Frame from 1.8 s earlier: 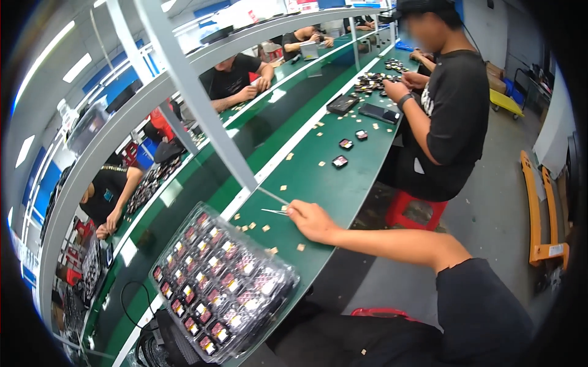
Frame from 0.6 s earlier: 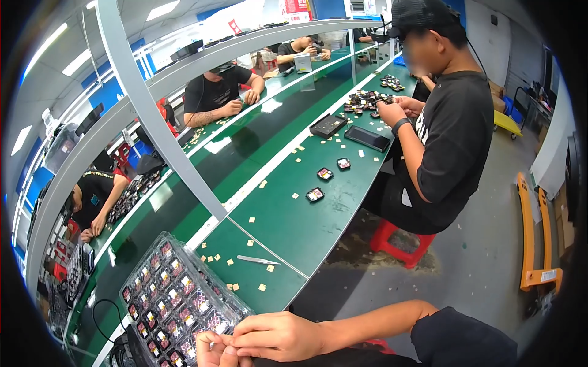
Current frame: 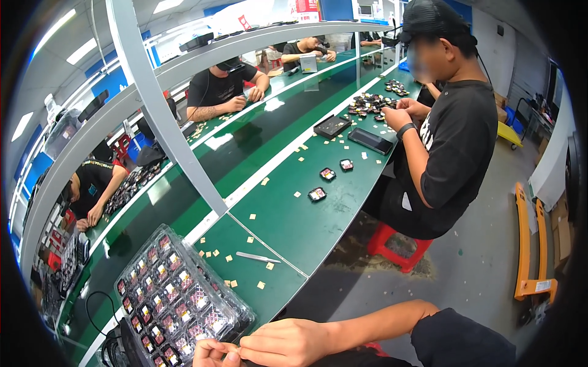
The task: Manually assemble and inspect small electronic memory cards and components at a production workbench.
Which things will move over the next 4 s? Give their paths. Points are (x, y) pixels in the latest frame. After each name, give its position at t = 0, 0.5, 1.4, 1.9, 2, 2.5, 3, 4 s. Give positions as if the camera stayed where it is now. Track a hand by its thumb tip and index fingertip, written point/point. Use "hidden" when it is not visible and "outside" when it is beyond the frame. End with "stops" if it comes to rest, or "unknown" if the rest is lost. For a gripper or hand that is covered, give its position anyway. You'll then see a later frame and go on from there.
right hand: (255, 358)/(245, 349) (278, 231)/(281, 229) (336, 126)/(337, 125) (332, 129)/(334, 128) (332, 129)/(334, 128) (331, 120)/(333, 120) (295, 274)/(290, 273) (271, 258)/(265, 247)

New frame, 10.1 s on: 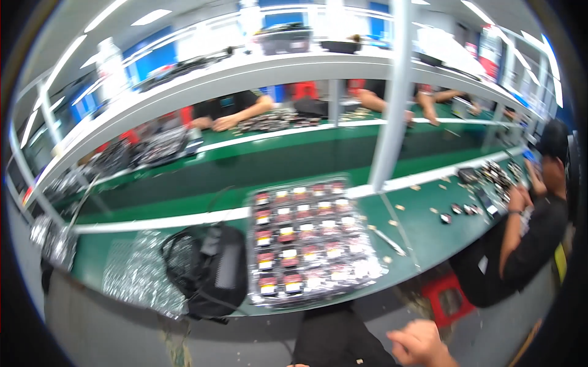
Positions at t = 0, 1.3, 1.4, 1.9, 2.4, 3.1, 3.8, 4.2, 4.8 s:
left hand: outside (278, 326)/(288, 294) (279, 322)/(287, 291) (298, 313)/(320, 280) (333, 280)/(409, 274) outside unknown
right hand: (400, 338)/(394, 334) (362, 308)/(341, 279) (363, 306)/(343, 278) (376, 282)/(353, 243) (341, 273)/(282, 301) outside (407, 241)/(237, 75) (395, 354)/outside (444, 340)/(447, 332)

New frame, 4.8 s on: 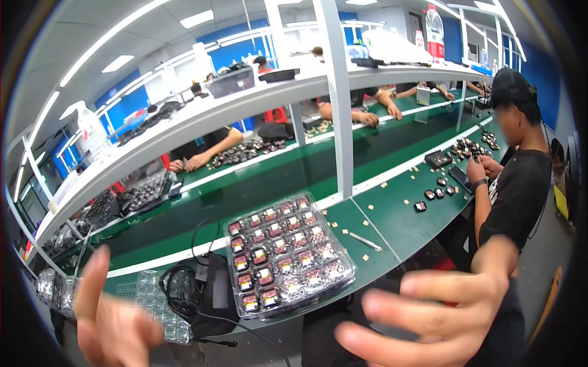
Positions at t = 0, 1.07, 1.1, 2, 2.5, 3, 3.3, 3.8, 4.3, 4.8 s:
metal tweezers: (365, 241) hidden hidden hidden (360, 222) hidden hidden hidden (361, 333) (370, 306)
black module with red circuit board: (439, 194) (439, 194) (439, 194) (439, 194) (439, 194) (340, 244) (345, 248) (352, 284) (331, 311) (318, 313)
black module with red circuit board: (420, 206) (420, 206) (418, 207) (371, 217) (333, 239) stops
black module with red circuit board: (429, 195) (429, 195) (429, 195) (371, 206) (322, 231) (322, 231) (322, 231) (322, 231) hidden hidden
left hand: (124, 320)/outside (364, 334)/(366, 329) (364, 334)/(366, 328) (372, 335)/(375, 329) (370, 335)/(371, 330) (371, 337)/(374, 331) (369, 337)/(372, 332) (345, 324)/(347, 315) (335, 323)/(332, 313) (320, 326)/(321, 314)
right hand: (371, 308)/(351, 297) (388, 207)/(389, 199) (394, 201)/(395, 195) (375, 219)/(372, 207) (360, 227)/(358, 217) (357, 258)/(360, 247) (352, 265)/(360, 254) (358, 300)/(365, 282) (340, 326)/(344, 311) (370, 287)/(354, 299)

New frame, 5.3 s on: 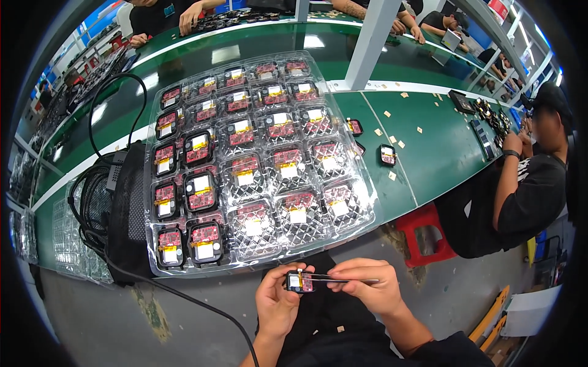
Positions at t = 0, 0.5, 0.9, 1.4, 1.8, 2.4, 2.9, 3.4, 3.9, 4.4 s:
metal tweezers: (342, 280) (320, 272) (319, 275) (317, 277) (316, 277) (316, 281) (323, 293) (249, 194) (180, 76) (196, 96)
black module with red circuit board: (300, 282) (296, 280) (299, 283) (298, 284) (299, 284) (294, 290) (307, 317) (330, 264) (187, 96) (197, 111)
left hand: (292, 296)/(294, 267) (289, 292)/(288, 268) (295, 293)/(290, 270) (295, 295)/(290, 272) (295, 295)/(291, 273) (296, 299)/(287, 277) (317, 334)/(299, 310) (303, 310)/(272, 289) (271, 277)/(257, 262) (248, 272)/(239, 260)
right hand: (351, 286)/(339, 274) (339, 277)/(332, 268) (337, 278)/(328, 271) (330, 280)/(327, 273) (329, 281)/(327, 274) (330, 283)/(326, 276) (317, 311)/(312, 293) (333, 252)/(320, 239) (189, 88)/(197, 72) (208, 104)/(200, 90)

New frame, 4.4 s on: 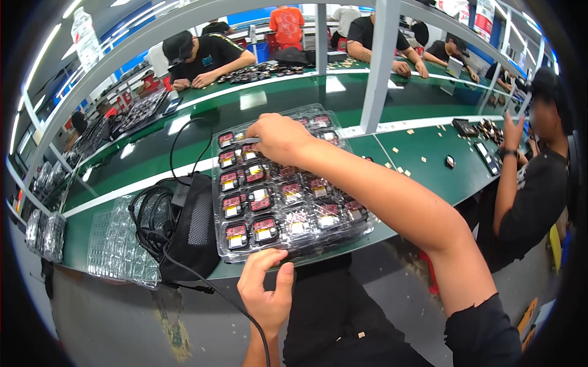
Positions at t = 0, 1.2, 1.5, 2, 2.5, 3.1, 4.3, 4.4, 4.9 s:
metal tweezers: (248, 140) (338, 275) (362, 308) (348, 297) (337, 286) (335, 289) (333, 291) stops
black module with red circuit board: hidden (397, 242) (335, 292) (318, 283) (321, 285) (320, 287) stops
left hand: (289, 263)/(283, 254) (345, 299)/(345, 285) (332, 311)/(335, 283) (316, 298)/(312, 275) (322, 300)/(317, 278) (320, 300)/(316, 280) (317, 298)/(314, 281) (317, 296)/(316, 281) (326, 299)/(317, 280)
right hand: (258, 147)/(251, 137) (393, 260)/(406, 232) (336, 314)/(349, 294) (346, 296)/(344, 270) (347, 289)/(347, 282) (346, 291)/(345, 284) (343, 294)/(343, 287) (343, 294)/(343, 287) (344, 299)/(342, 291)

